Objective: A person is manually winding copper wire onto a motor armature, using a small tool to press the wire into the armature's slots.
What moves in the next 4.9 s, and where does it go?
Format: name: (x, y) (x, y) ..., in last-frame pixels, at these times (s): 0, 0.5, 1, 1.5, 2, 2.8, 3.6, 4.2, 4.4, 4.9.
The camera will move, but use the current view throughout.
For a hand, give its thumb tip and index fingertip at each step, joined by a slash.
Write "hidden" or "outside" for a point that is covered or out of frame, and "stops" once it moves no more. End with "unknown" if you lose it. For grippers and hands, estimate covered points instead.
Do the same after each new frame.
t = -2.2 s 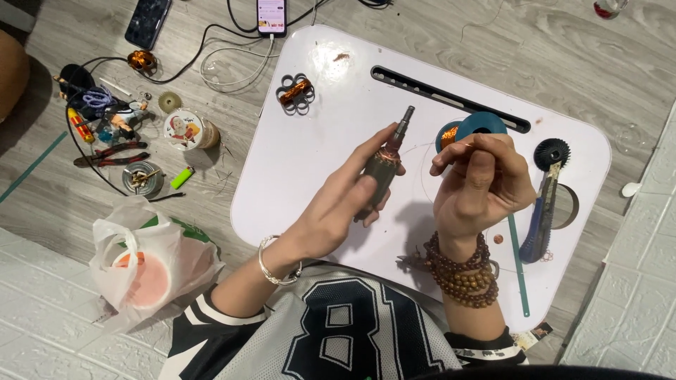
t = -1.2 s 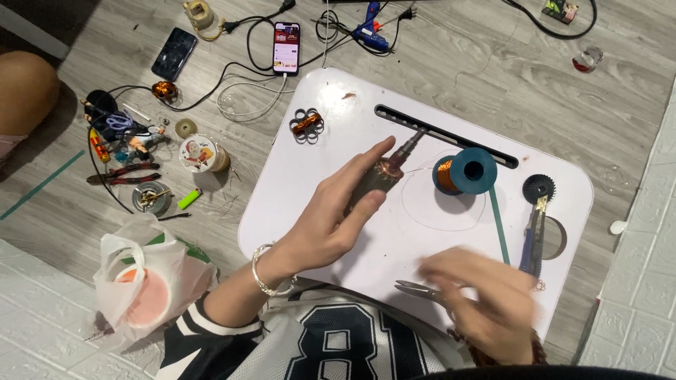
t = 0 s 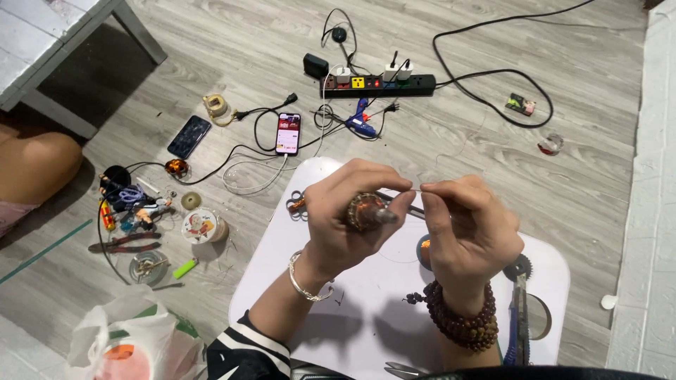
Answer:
motor armature with copper windings: (364, 211) (368, 215) (360, 223) (363, 224) (369, 219) (402, 188) (386, 194) stops
short piece of thin copper wire: (416, 190) (417, 189) (401, 190) (409, 186) (421, 186) hidden (417, 196) (413, 197) (413, 200) (414, 206)
left hand: (409, 192)/(410, 181) (408, 191)/(408, 185) (392, 191)/(391, 186) (402, 187)/(398, 185) (414, 191)/(416, 186) (405, 201)/(423, 143) (404, 211)/(418, 165) (405, 210)/(419, 168) (400, 208)/(413, 163) (384, 209)/(414, 171)
right hand: (429, 186)/(430, 188) (428, 185)/(429, 188) (409, 200)/(408, 194) (415, 196)/(418, 187) (426, 186)/(434, 184) (431, 194)/(435, 192) (419, 202)/(421, 204) (423, 201)/(420, 205) (415, 209)/(428, 203) (426, 210)/(426, 205)

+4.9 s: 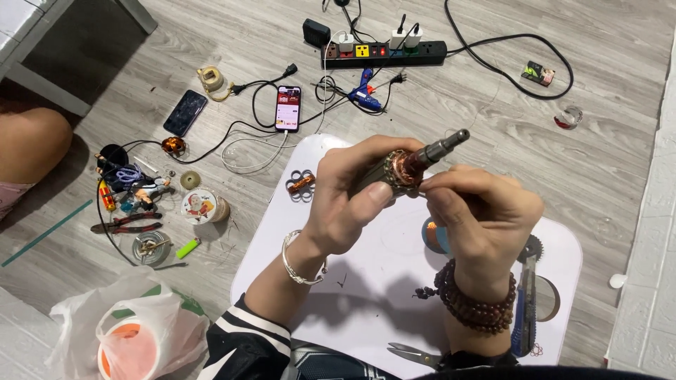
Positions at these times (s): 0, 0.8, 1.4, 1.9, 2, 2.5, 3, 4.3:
motor armature with copper windings: (384, 177) (400, 176) (400, 165) (386, 146) (383, 141) (371, 148) (369, 168) (427, 197)
short piece of thin copper wire: (418, 190) (424, 177) (471, 171) (488, 157) (487, 156) (491, 155) (465, 158) hidden
left hand: (385, 194)/(419, 150) (388, 179)/(431, 147) (386, 148)/(440, 111) (375, 149)/(404, 96) (373, 142)/(393, 86) (369, 160)/(342, 125) (367, 141)/(371, 137) (418, 179)/(455, 127)
right hand: (431, 194)/(432, 189) (437, 187)/(444, 174) (518, 184)/(513, 172) (544, 175)/(535, 172) (541, 174)/(534, 171) (545, 182)/(530, 171) (518, 178)/(510, 170) (478, 225)/(485, 216)

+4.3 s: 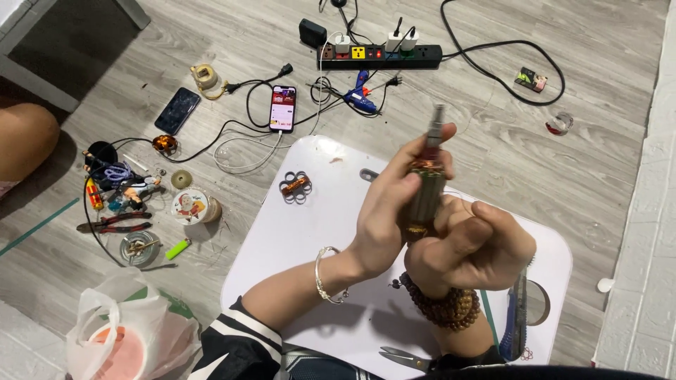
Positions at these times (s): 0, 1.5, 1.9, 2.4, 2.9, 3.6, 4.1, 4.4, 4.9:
motor armature with copper windings: (423, 197) (420, 174) (415, 179) (413, 176) (409, 179) (397, 185) (396, 184) (398, 184) (402, 173)
short piece of thin copper wire: hidden (473, 183) (464, 184) (453, 188) (454, 185) (445, 193) (439, 188) stops
left hand: (414, 179)/(450, 129) (426, 189)/(434, 113) (420, 195)/(436, 122) (416, 188)/(427, 115) (415, 190)/(430, 127) (408, 198)/(426, 151) (402, 196)/(426, 148) (403, 196)/(430, 151) (411, 181)/(423, 113)
right hand: (473, 225)/(480, 216) (513, 194)/(521, 188) (495, 193)/(501, 186) (480, 195)/(488, 188) (483, 190)/(492, 183) (464, 191)/(474, 183) (456, 188)/(460, 182) (454, 187)/(461, 179) (470, 200)/(475, 191)

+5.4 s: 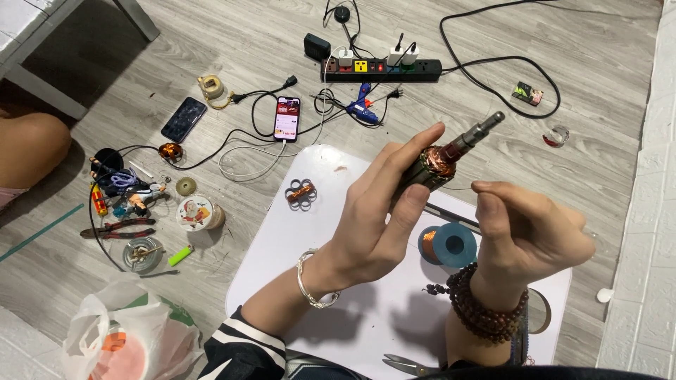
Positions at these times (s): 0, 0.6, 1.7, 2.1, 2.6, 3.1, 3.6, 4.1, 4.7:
motor armature with copper windings: (419, 182) (424, 183) (418, 185) (419, 185) (410, 192) (409, 191) (412, 198) (411, 216) (398, 235)
short piece of thin copper wire: (455, 189) (462, 190) (463, 196) (461, 202) (452, 204) (445, 199) (442, 196) hidden hidden
left hand: (424, 188)/(439, 129) (427, 186)/(445, 135) (421, 198)/(444, 154) (426, 194)/(444, 141) (415, 208)/(438, 162) (408, 201)/(436, 155) (401, 191)/(425, 169) (404, 202)/(434, 192) (402, 252)/(409, 205)
right hand: (486, 195)/(491, 188) (488, 193)/(496, 187) (481, 196)/(491, 191) (483, 205)/(495, 200) (466, 208)/(480, 198) (459, 202)/(467, 194) (458, 200)/(463, 194) (453, 198)/(454, 194) (421, 220)/(423, 216)

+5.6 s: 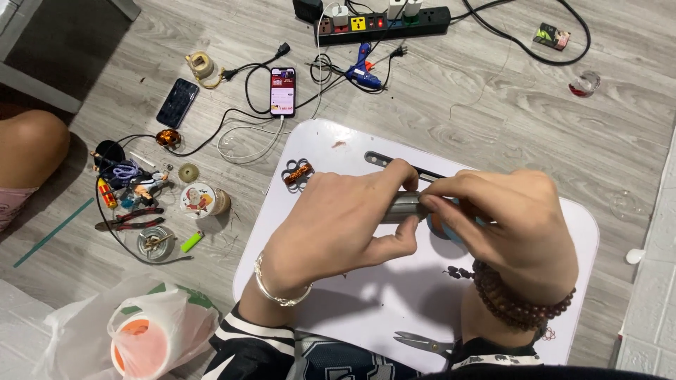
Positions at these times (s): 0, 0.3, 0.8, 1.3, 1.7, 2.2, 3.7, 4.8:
motor armature with copper windings: (393, 208) (394, 194) (387, 176) (383, 183) (380, 183) (380, 182) (393, 193) (394, 191)
left hand: (409, 220)/(401, 182) (410, 198)/(403, 162) (412, 181)/(393, 141) (407, 197)/(389, 146) (402, 196)/(389, 144) (399, 193)/(388, 148) (405, 206)/(402, 159) (410, 206)/(405, 159)
right hand: (426, 205)/(428, 198) (431, 216)/(434, 202) (426, 214)/(435, 205) (437, 215)/(439, 201) (436, 209)/(440, 200) (431, 205)/(436, 199) (433, 210)/(432, 192) (437, 201)/(440, 195)

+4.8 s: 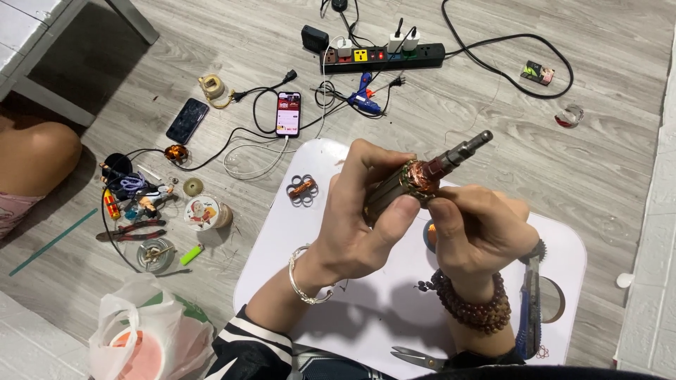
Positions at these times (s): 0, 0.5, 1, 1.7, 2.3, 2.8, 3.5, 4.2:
motor armature with copper windings: (395, 191) (400, 189) (400, 184) (391, 201) (393, 202) (397, 202) (387, 211) (388, 207)
left hand: (409, 204)/(405, 164) (408, 192)/(409, 164) (411, 192)/(423, 155) (403, 215)/(413, 171) (401, 212)/(413, 174) (393, 200)/(419, 172) (392, 231)/(411, 189) (393, 213)/(418, 179)
right hand: (433, 203)/(436, 199) (437, 207)/(440, 201) (436, 198)/(445, 191) (436, 213)/(437, 206) (444, 217)/(443, 203) (445, 216)/(442, 203) (444, 224)/(447, 212) (433, 217)/(436, 209)

